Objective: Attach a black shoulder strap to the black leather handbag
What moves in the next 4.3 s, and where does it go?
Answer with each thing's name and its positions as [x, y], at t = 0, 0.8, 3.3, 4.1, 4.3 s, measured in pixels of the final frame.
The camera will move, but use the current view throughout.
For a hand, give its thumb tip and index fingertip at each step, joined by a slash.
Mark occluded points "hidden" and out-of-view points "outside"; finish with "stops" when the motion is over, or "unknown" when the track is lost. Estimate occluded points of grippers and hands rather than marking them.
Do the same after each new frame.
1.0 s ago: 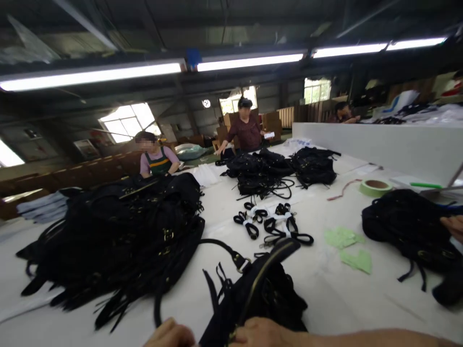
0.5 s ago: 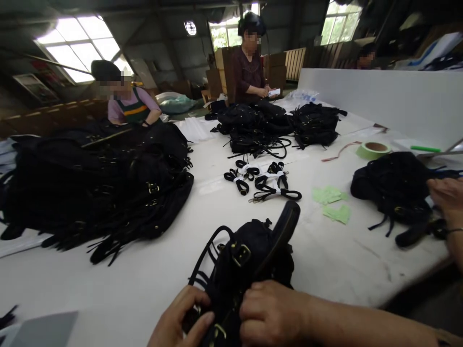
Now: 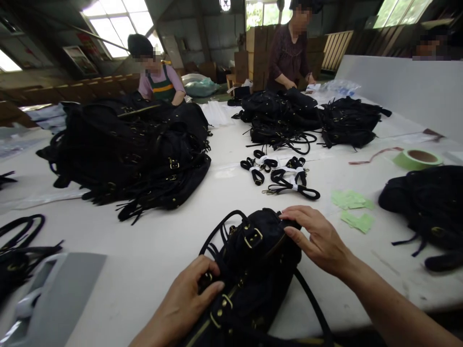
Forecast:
black leather handbag: [250, 280] [238, 262] [236, 261] [230, 274] [228, 277]
left hand: [218, 281]/[217, 279] [187, 279]/[197, 259] unknown
right hand: [288, 226]/[283, 218] [292, 216]/[290, 204] [251, 303]/[250, 307] unknown

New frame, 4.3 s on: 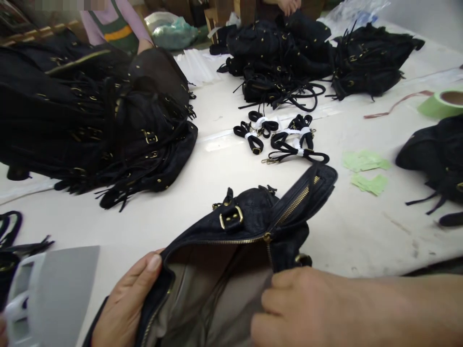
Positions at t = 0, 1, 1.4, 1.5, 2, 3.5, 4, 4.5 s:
black leather handbag: [228, 270] [187, 282] [164, 290] [165, 290] [170, 336] [208, 289] [236, 289] [215, 262]

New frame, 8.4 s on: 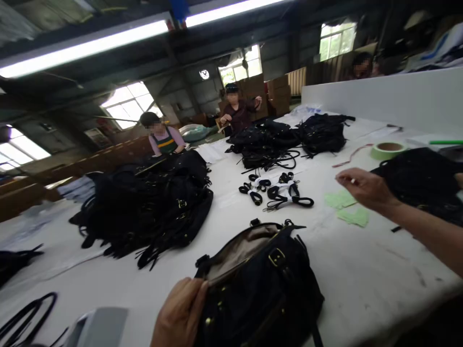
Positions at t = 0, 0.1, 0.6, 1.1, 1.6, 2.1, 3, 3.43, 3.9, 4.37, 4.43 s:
black leather handbag: hidden [257, 296] [280, 297] [273, 305] [274, 306] [276, 305] [271, 305] [264, 300] [255, 293] [265, 286] [264, 288]
right hand: [338, 181]/[336, 182] [337, 160]/[336, 162] [242, 268]/[235, 265] [233, 283]/[227, 282] [232, 290]/[229, 293] [232, 294]/[229, 296] [227, 293]/[223, 291] [230, 292]/[225, 290] [223, 279]/[222, 280] [221, 273]/[218, 279] [221, 271]/[219, 278]

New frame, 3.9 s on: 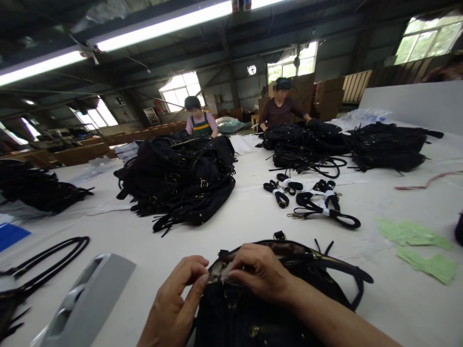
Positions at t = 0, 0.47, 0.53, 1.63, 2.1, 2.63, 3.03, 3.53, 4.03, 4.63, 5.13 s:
black leather handbag: [268, 308] [282, 305] [279, 306] [319, 279] [348, 251] [351, 240] [299, 272] [294, 268] [294, 261] [290, 277] [291, 277]
bundled black shoulder strap: [326, 214] [326, 214] [326, 214] [326, 214] [326, 214] [268, 183] [211, 241] [216, 233] [214, 233] [230, 231] [217, 239]
left hand: [204, 277]/[204, 285] [233, 255]/[232, 257] [228, 257]/[219, 244] unknown
right hand: [231, 274]/[230, 273] [231, 266]/[225, 271] [232, 264]/[227, 270] [237, 243]/[235, 247] outside/[455, 235] [375, 202]/[362, 202] [232, 263]/[228, 268] [234, 260]/[232, 269] [238, 245]/[239, 255] [240, 243]/[242, 253] [242, 241]/[240, 249]

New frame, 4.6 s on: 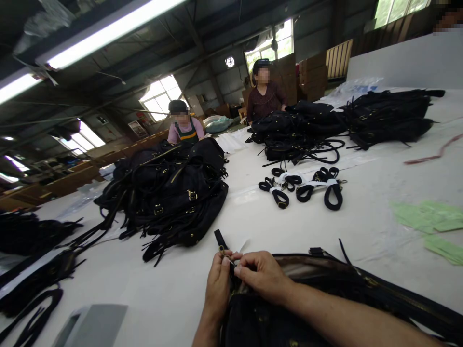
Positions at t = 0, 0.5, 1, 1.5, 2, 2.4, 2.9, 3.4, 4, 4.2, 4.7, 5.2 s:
black leather handbag: [304, 308] [305, 309] [302, 310] [305, 309] [299, 309] [299, 310] [297, 310] [293, 309] [290, 313] [291, 314] [288, 313] [285, 315]
bundled black shoulder strap: [225, 252] [209, 267] [221, 257] [221, 251] [227, 253] [225, 254] [218, 262] [215, 268] stops
left hand: [229, 255]/[232, 253] [223, 261]/[223, 257] [230, 257]/[230, 253] [239, 263]/[236, 255] [234, 260]/[235, 252] [239, 261]/[234, 250] [212, 262]/[205, 260] [241, 272]/[240, 262] [236, 270]/[241, 268] [237, 269]/[243, 267] [236, 270]/[242, 267] [236, 271]/[243, 271]
right hand: [237, 270]/[241, 283] [237, 269]/[237, 278] [239, 268]/[242, 279] [241, 266]/[243, 279] [240, 265]/[245, 278] [239, 264]/[246, 277] [239, 267]/[229, 269] [247, 266]/[247, 265] [241, 263]/[246, 261] [238, 270]/[247, 267] [240, 267]/[243, 267] [239, 269]/[242, 267]

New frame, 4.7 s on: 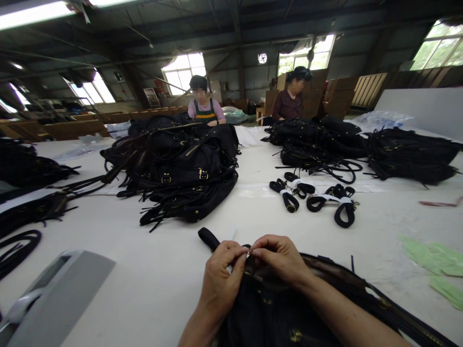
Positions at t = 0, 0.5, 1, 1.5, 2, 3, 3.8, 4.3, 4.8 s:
black leather handbag: [297, 308] [294, 310] [291, 311] [293, 312] [294, 320] [299, 319] [303, 335] hidden hidden
bundled black shoulder strap: [218, 248] [218, 248] [216, 248] [217, 249] [220, 247] [223, 250] [207, 240] outside hidden
left hand: [245, 255]/[251, 254] [245, 256]/[251, 258] [244, 257]/[250, 260] [243, 258]/[250, 265] [247, 256]/[252, 260] [216, 239]/[215, 247] [201, 229]/[204, 228] outside outside/[227, 346]
right hand: [251, 253]/[252, 254] [250, 254]/[250, 254] [250, 256]/[249, 255] [255, 259]/[252, 263] [256, 255]/[251, 260] [253, 258]/[251, 264] [286, 291]/[298, 285] unknown

